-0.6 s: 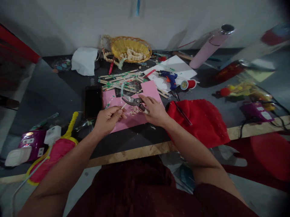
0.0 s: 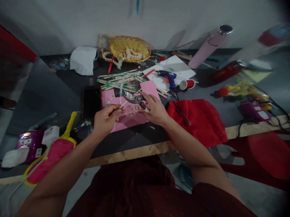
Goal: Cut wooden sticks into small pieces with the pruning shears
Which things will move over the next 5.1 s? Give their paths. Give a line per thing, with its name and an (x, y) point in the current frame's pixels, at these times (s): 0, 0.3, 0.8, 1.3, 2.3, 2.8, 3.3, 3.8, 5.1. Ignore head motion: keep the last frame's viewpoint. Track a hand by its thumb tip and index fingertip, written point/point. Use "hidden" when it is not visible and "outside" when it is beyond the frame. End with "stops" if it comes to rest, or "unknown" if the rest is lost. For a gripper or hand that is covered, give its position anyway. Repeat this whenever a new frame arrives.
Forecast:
left hand: (120, 110)/(122, 108) (120, 110)/(122, 110) (119, 111)/(122, 112) (122, 111)/(124, 112) (122, 111)/(124, 112) (119, 111)/(123, 111) (119, 111)/(122, 112) (119, 111)/(122, 111) (121, 112)/(124, 115)
right hand: (142, 109)/(140, 93) (142, 109)/(139, 94) (142, 110)/(138, 94) (145, 111)/(138, 97) (144, 110)/(138, 98) (142, 110)/(139, 94) (141, 112)/(135, 96) stops

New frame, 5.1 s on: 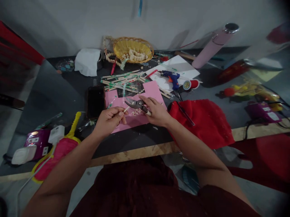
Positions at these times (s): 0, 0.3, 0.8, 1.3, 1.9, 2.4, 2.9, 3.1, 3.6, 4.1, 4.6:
pruning shears: (140, 104) (141, 106) (140, 103) (140, 104) (140, 105) (140, 106) (151, 93) stops
thin wooden stick: (126, 110) (126, 111) (125, 108) (125, 108) (126, 110) (126, 113) (128, 114) (130, 114) (134, 117) stops
left hand: (124, 113)/(127, 115) (127, 114)/(128, 118) (125, 112)/(126, 110) (126, 111)/(128, 113) (126, 113)/(129, 116) (128, 116)/(128, 120) (129, 115)/(130, 116) (129, 116)/(130, 117) (128, 118)/(131, 119) (125, 119)/(131, 118) (125, 119)/(132, 118)
right hand: (146, 113)/(138, 97) (146, 112)/(139, 97) (146, 111)/(140, 95) (146, 111)/(140, 98) (146, 112)/(139, 97) (145, 112)/(138, 98) (150, 101)/(154, 90) (152, 98)/(156, 91) (140, 111)/(138, 121) (139, 114)/(137, 123) (140, 115)/(138, 123)

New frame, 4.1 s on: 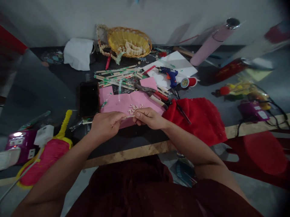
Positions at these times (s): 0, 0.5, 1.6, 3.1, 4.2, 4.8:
thin wooden stick: (128, 116) (129, 116) (126, 111) (129, 114) (120, 102) (126, 112)
left hand: (120, 117)/(127, 116) (121, 117)/(128, 116) (123, 112)/(124, 110) (120, 114)/(126, 115) (115, 107)/(119, 101) (124, 113)/(126, 112)
right hand: (135, 113)/(134, 122) (136, 114)/(134, 122) (140, 104)/(137, 99) (136, 113)/(137, 115) (134, 113)/(131, 111) (133, 114)/(132, 113)

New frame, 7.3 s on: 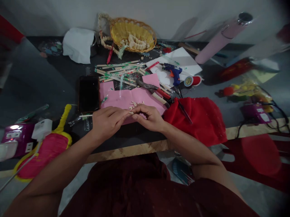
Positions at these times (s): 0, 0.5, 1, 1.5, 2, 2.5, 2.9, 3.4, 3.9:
thin wooden stick: (129, 113) (129, 113) (129, 112) (128, 112) (129, 112) (129, 112) (124, 105) (125, 108) (125, 108)
left hand: (126, 115)/(129, 113) (129, 115)/(126, 114) (128, 113)/(126, 113) (127, 114)/(127, 113) (127, 114)/(127, 113) (127, 114)/(126, 113) (122, 108)/(122, 107) stops
right hand: (133, 117)/(131, 115) (133, 114)/(132, 116) (133, 116)/(131, 115) (133, 115)/(131, 114) (133, 115)/(131, 115) (132, 115)/(131, 115) (139, 106)/(135, 106) (151, 93)/(149, 92) (154, 96)/(157, 96)

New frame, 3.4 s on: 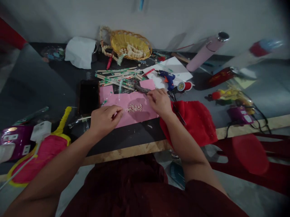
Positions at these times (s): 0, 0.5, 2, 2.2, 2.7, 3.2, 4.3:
pruning shears: (148, 92) (150, 92) (130, 101) stops
thin wooden stick: (124, 110) (124, 111) (113, 102) stops
left hand: (122, 111)/(122, 111) (122, 111)/(122, 112) (114, 103)/(114, 104) stops
right hand: (148, 96)/(146, 95) (151, 100)/(154, 99) (139, 112)/(133, 105) (139, 112)/(133, 105) (138, 113)/(132, 107) stops

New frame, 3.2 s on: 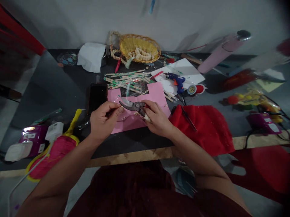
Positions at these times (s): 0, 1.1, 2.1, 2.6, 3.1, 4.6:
pruning shears: (137, 107) (137, 107) (156, 93) stops
thin wooden stick: (121, 107) (122, 107) (127, 108) (131, 111) (132, 112) (134, 115)
left hand: (123, 109)/(121, 108) (123, 109)/(121, 108) (126, 112)/(126, 111) (130, 115)/(129, 113) (131, 115)/(130, 114) (133, 117)/(133, 115)
right hand: (144, 117)/(139, 110) (144, 118)/(139, 111) (155, 104)/(157, 99) (151, 104)/(148, 101) (144, 110)/(143, 109) (136, 118)/(135, 117)

